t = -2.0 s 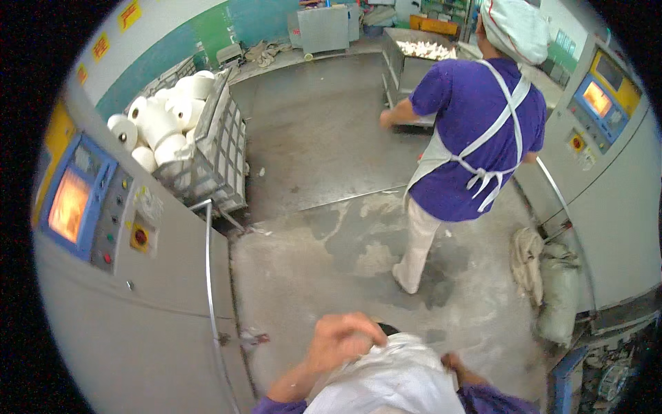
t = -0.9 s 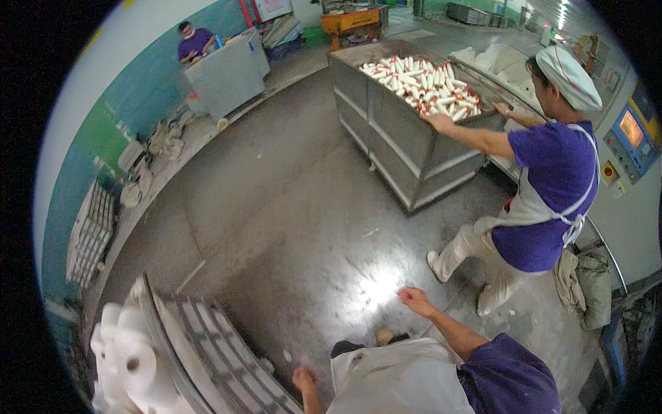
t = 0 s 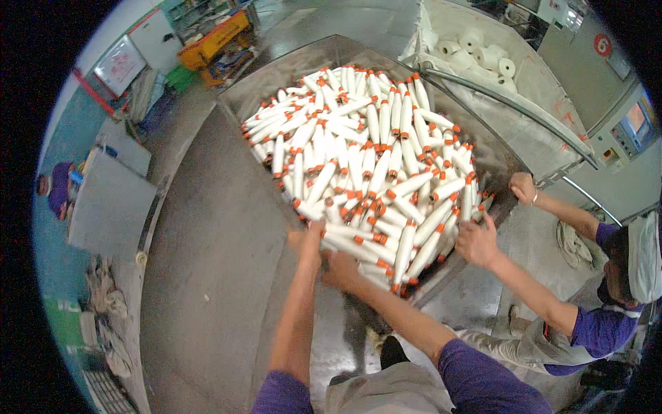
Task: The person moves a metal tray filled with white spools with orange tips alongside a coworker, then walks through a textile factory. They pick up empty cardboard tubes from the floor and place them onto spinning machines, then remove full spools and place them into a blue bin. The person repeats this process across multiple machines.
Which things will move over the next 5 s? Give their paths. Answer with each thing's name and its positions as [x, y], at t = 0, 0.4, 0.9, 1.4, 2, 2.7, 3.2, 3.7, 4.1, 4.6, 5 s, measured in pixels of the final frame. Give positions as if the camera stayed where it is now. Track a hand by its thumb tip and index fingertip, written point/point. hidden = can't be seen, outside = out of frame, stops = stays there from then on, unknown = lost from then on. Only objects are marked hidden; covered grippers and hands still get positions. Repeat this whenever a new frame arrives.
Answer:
metal cart of white spools with orange tips: [372, 171] [371, 174] [381, 165] [387, 165] [390, 173] [374, 171] [361, 173] [361, 162] [360, 164] [364, 156] [365, 154]
left hand: [324, 217]/[317, 215] [309, 237]/[296, 225] [305, 235]/[281, 232] [353, 248]/[334, 229] [390, 286]/[389, 279] [406, 293]/[398, 277] [423, 308]/[411, 276] [427, 305]/[416, 277] [414, 301]/[413, 283] [398, 305]/[398, 293] [397, 300]/[398, 285]
right hand: [327, 275]/[326, 255] [319, 287]/[320, 265] [427, 255]/[432, 249] [433, 295]/[434, 268] [422, 266]/[432, 246] [435, 262]/[440, 250] [450, 263]/[449, 252] [449, 270]/[448, 254] [446, 273]/[449, 257] [438, 271]/[442, 256] [436, 266]/[440, 252]

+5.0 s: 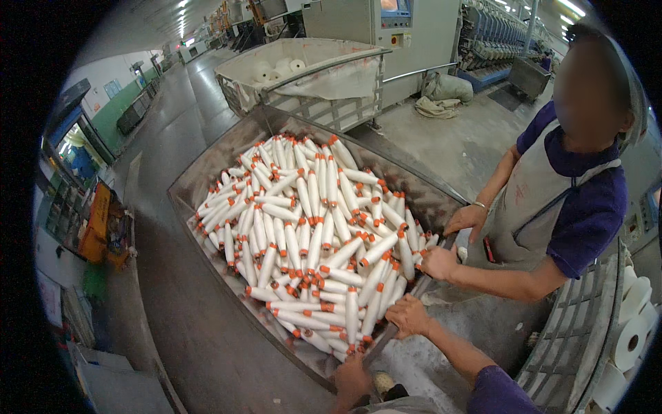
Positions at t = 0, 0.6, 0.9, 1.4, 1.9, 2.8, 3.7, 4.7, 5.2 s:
metal cart of white spools with orange tips: [310, 238] [305, 251] [309, 246] [308, 232] [310, 236] [362, 319] [364, 320] [342, 262] [343, 253]
left hand: [365, 368]/[363, 355] [364, 367]/[349, 364] [362, 364]/[351, 360] [359, 383]/[354, 378] [368, 372]/[359, 376] [353, 396]/[350, 385] [350, 353]/[339, 346] [338, 364]/[333, 357] [339, 368]/[335, 360]
right hand: [395, 333]/[394, 321] [393, 318]/[390, 311] [398, 317]/[393, 309] [411, 313]/[407, 301] [407, 317]/[404, 305] [396, 345]/[385, 337] [381, 296]/[374, 286] [380, 319]/[369, 312] [380, 326]/[372, 317]

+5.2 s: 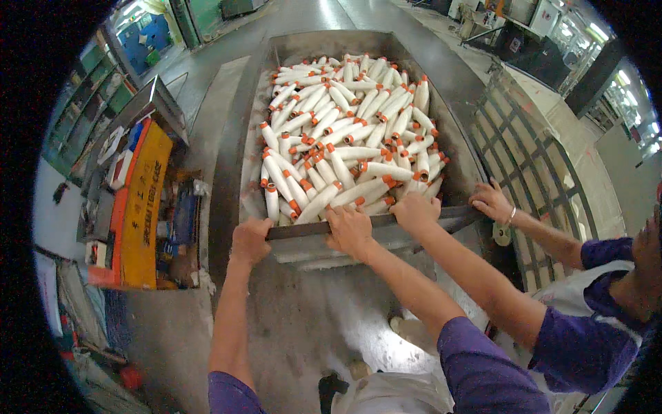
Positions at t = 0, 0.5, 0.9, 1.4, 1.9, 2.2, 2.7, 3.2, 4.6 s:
metal cart of white spools with orange tips: [357, 145] [351, 134] [357, 127] [338, 125] [323, 137] [330, 131] [318, 126] [318, 140] [320, 124]
left hand: [264, 239]/[267, 228] [271, 238]/[271, 226] [269, 239]/[270, 224] [273, 228]/[274, 219] [276, 231]/[276, 215] [267, 230]/[268, 220] [277, 223]/[278, 220] [275, 220]/[276, 213] [281, 223]/[284, 220]
right hand: [330, 238]/[331, 221] [329, 231]/[332, 217] [301, 227]/[300, 217] [309, 231]/[308, 219] [286, 221]/[283, 210] [288, 229]/[285, 216] [298, 226]/[298, 219] [297, 215]/[299, 215] [312, 214]/[312, 218]

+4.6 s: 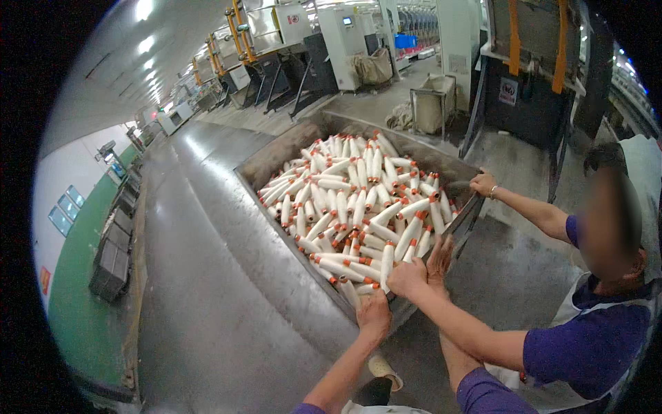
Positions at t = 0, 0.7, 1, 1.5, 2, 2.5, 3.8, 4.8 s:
metal cart of white spools with orange tips: [352, 212] [352, 211] [355, 208] [362, 216] [376, 210] [371, 208] [367, 209] [361, 214]
left hand: [382, 304]/[382, 300] [404, 299]/[402, 295] [400, 299]/[397, 295] [403, 298]/[398, 292] [394, 300]/[388, 295] [390, 299]/[386, 288] [388, 295]/[387, 289] [393, 290]/[391, 286]
right hand: [396, 280]/[396, 284] [398, 277]/[401, 270] [392, 279]/[394, 271] [393, 282]/[397, 265] [383, 282]/[384, 274] [420, 244]/[420, 244] [411, 257]/[416, 254] [413, 255]/[420, 245]

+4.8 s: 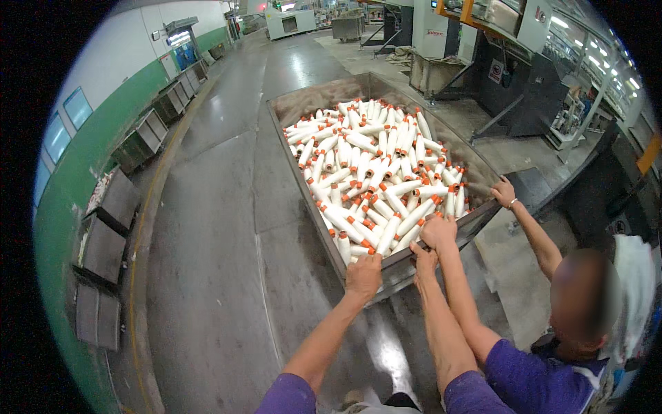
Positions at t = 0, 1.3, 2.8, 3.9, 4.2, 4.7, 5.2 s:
metal cart of white spools with orange tips: [378, 181] [411, 202] hidden hidden hidden hidden hidden
left hand: [377, 267]/[377, 262] [355, 245]/[357, 226] [556, 393]/[554, 391] unknown
right hand: [412, 242]/[424, 235] outside outside unknown

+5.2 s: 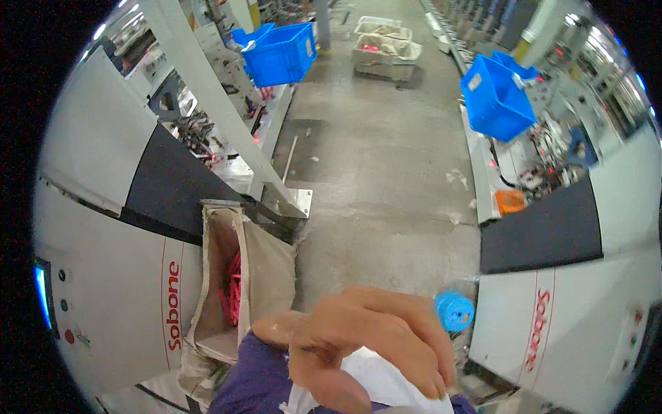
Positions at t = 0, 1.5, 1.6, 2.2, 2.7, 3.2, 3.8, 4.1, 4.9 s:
pink bobbin with white yarn: hidden hidden hidden hidden [277, 50] [282, 55] [292, 25] [289, 20] hidden
left hand: outside/[423, 405] outside outside [327, 11]/[328, 12] [300, 31]/[301, 32] [299, 41]/[301, 42] [284, 24]/[285, 27] [279, 18]/[281, 19] [304, 34]/[302, 39]
right hand: [428, 352]/[429, 352] [383, 55]/[383, 57] [393, 65]/[394, 67] [355, 10]/[354, 12] [306, 36]/[303, 37] [285, 57]/[286, 57] [296, 26]/[297, 29] [318, 18]/[322, 20] [351, 19]/[352, 20]

